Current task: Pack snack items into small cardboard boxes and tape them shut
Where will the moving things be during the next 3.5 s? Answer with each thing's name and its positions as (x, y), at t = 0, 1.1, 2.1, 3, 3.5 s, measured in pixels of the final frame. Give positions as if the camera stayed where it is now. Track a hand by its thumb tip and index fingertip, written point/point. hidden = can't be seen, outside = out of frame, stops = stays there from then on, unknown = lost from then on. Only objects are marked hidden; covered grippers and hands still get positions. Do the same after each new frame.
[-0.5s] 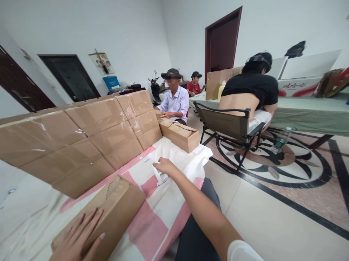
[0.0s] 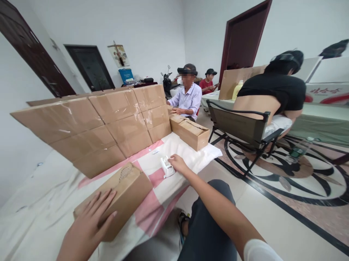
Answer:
left hand: (113, 214)/(114, 193) (174, 173)/(165, 157) stops
right hand: (167, 159)/(169, 159) (167, 157)/(168, 160) (171, 171)/(172, 172) stops

